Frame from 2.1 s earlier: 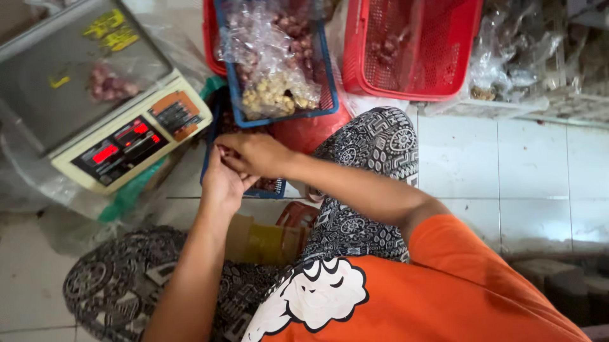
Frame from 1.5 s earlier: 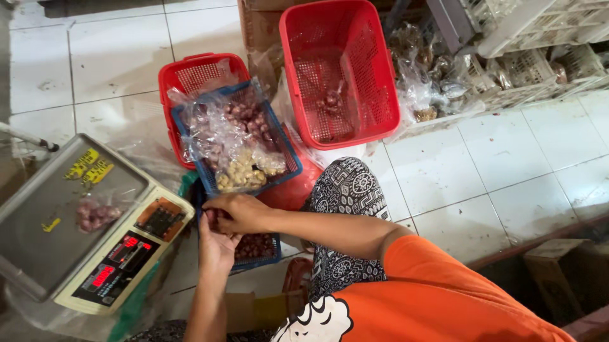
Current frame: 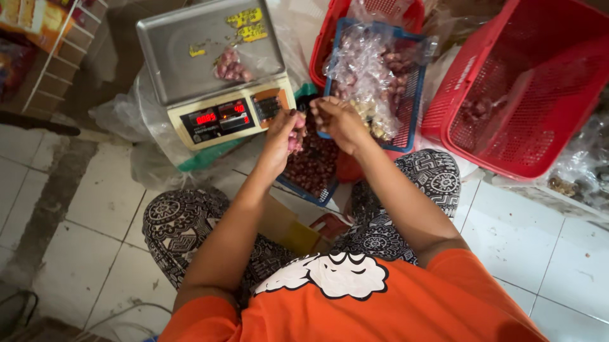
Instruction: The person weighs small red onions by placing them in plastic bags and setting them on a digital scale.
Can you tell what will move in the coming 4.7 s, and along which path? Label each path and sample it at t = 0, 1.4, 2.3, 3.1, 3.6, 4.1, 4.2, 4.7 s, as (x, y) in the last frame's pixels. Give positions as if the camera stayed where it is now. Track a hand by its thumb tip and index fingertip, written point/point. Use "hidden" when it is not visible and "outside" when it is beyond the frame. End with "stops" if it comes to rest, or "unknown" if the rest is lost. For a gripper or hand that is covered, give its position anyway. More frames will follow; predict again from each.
clear plastic bag of small red onions: (232, 66) (232, 66) (232, 66) (232, 66) (230, 69) (311, 154) (315, 152) (314, 133)
handful of small red onions: (297, 131) (289, 126) (293, 127) (301, 129) (291, 138) (299, 136) (302, 137) (320, 146)
left hand: (294, 113)/(300, 121) (279, 108)/(288, 113) (290, 116)/(290, 113) (297, 113)/(299, 113) (281, 110)/(275, 109) (297, 113)/(298, 118) (302, 114)/(303, 121) (318, 118)/(320, 119)
right hand: (323, 103)/(315, 103) (312, 115)/(305, 111) (305, 111)/(301, 114) (284, 61)/(282, 61) (269, 66)/(275, 71) (313, 107)/(312, 109) (325, 110)/(326, 113) (334, 113)/(327, 98)

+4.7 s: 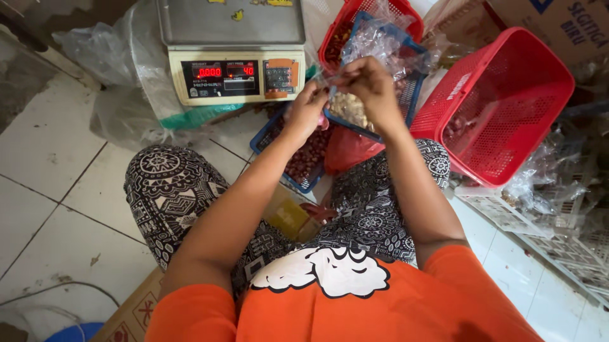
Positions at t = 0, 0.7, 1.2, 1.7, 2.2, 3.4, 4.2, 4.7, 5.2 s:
clear plastic bag of small red onions: (322, 106) (320, 92) (317, 85) (311, 116) (304, 149) (312, 139) (299, 150) (306, 145) (299, 144)
handful of small red onions: (323, 123) (315, 111) (328, 106) (342, 87) (335, 93) (330, 92) (326, 111) (327, 110) (320, 102)
left hand: (326, 94)/(328, 95) (315, 86)/(314, 92) (314, 87)/(318, 92) (301, 81)/(301, 77) (333, 94)/(325, 93) (325, 101)/(331, 93) (319, 103)/(325, 112) (321, 98)/(328, 113) (321, 100)/(317, 111)
right hand: (351, 87)/(349, 69) (323, 119)/(323, 98) (343, 92)/(332, 93) (349, 88)/(344, 78) (337, 100)/(335, 88) (352, 98)/(345, 83) (340, 112)/(342, 110) (344, 108)/(344, 109) (329, 109)/(329, 116)

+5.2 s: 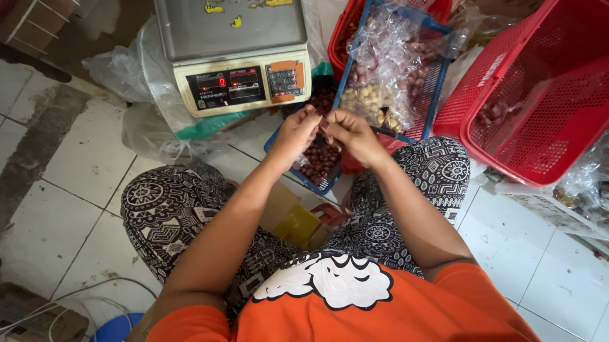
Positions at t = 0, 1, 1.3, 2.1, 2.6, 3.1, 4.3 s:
handful of small red onions: (317, 118) (310, 118) (311, 117) (308, 115) (306, 116) (304, 106) (323, 123)
right hand: (326, 125)/(327, 132) (340, 117)/(340, 110) (341, 121)/(337, 107) (329, 127)/(329, 117) (328, 123)/(327, 115) (361, 105)/(353, 97) (332, 116)/(326, 109)

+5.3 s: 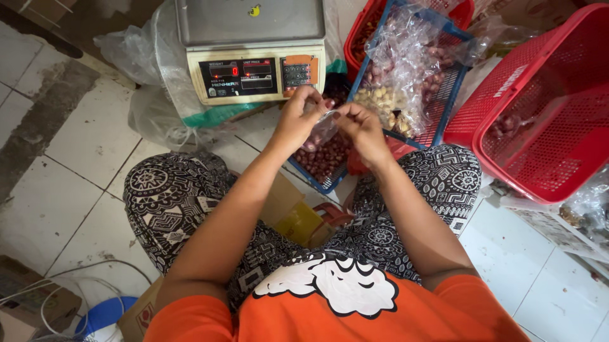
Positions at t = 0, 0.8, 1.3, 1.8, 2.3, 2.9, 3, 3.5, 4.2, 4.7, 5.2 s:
clear plastic bag of small red onions: (316, 137) (311, 139) (320, 132) (322, 131) (322, 129) (320, 135) (322, 135) (326, 135) (290, 13) (282, 3) (282, 3)
left hand: (331, 101)/(321, 103) (330, 118)/(320, 120) (330, 114)/(321, 117) (330, 108)/(324, 115) (324, 110)/(320, 116) (324, 109)/(320, 116) (323, 109)/(320, 115) (327, 110)/(323, 117) (310, 96)/(310, 95) (310, 114)/(307, 112) (314, 140)/(307, 135)
right hand: (336, 118)/(335, 119) (357, 105)/(357, 100) (336, 123)/(337, 115) (355, 111)/(359, 98) (350, 126)/(353, 110) (326, 131)/(332, 113) (326, 132)/(333, 112) (335, 134)/(338, 105) outside/(310, 0) (312, 87)/(310, 75) (318, 106)/(318, 103)

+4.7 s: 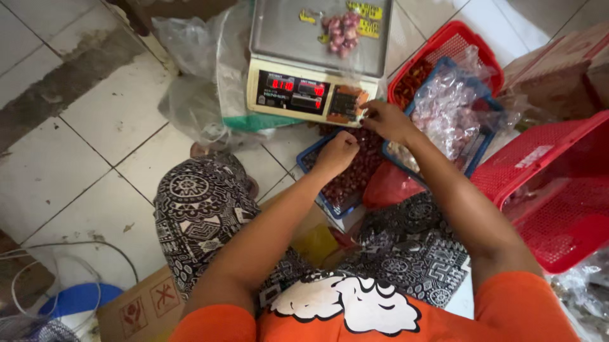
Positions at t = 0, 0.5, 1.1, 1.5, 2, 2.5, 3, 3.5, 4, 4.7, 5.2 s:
single small red onion: hidden hidden hidden hidden hidden hidden (410, 124) (404, 127) (404, 129) (402, 129) (388, 109)
left hand: (357, 146)/(352, 142) (354, 170)/(347, 163) (332, 192)/(328, 173) (332, 193)/(325, 178) (332, 193)/(326, 181) (352, 158)/(349, 144) (398, 138)/(399, 119) (400, 138)/(405, 121) (407, 138)/(411, 123) (408, 135)/(410, 126) (387, 111)/(395, 106)
right hand: (365, 122)/(364, 110) (358, 138)/(357, 135) (355, 175)/(352, 166) (344, 172)/(346, 161) (330, 176)/(328, 174) (336, 147)/(329, 144) (405, 139)/(418, 112) (414, 144)/(420, 126) (420, 138)/(424, 133) (423, 134)/(431, 136) (405, 144)/(406, 136)

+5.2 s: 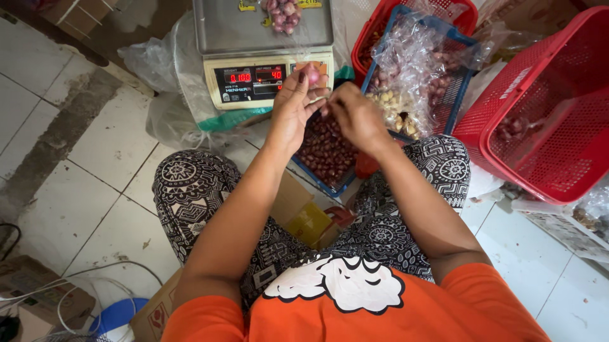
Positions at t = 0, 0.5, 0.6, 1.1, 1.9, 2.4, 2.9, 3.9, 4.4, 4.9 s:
clear plastic bag of small red onions: (284, 15) (284, 15) (284, 15) (284, 15) (284, 15) (284, 15) (280, 21) (309, 101) (320, 107) (329, 128)
single small red onion: (311, 75) (332, 97) (333, 94) (314, 66) (285, 25) (278, 35) (278, 36) hidden hidden hidden
left hand: (301, 77)/(312, 70) (320, 100)/(328, 101) (320, 103)/(322, 107) (303, 91)/(300, 68) (292, 73)/(283, 50) (310, 104)/(299, 87) (314, 106)/(297, 90) (293, 67)/(307, 79) (316, 73)/(326, 71) (332, 91)/(332, 88)
right hand: (336, 106)/(333, 98) (331, 102)/(329, 95) (336, 97)/(333, 94) (321, 76)/(321, 67) (286, 38)/(285, 25) (319, 76)/(314, 62) (292, 49)/(299, 33) (332, 104)/(325, 83) (337, 109)/(334, 93) (335, 104)/(334, 100)

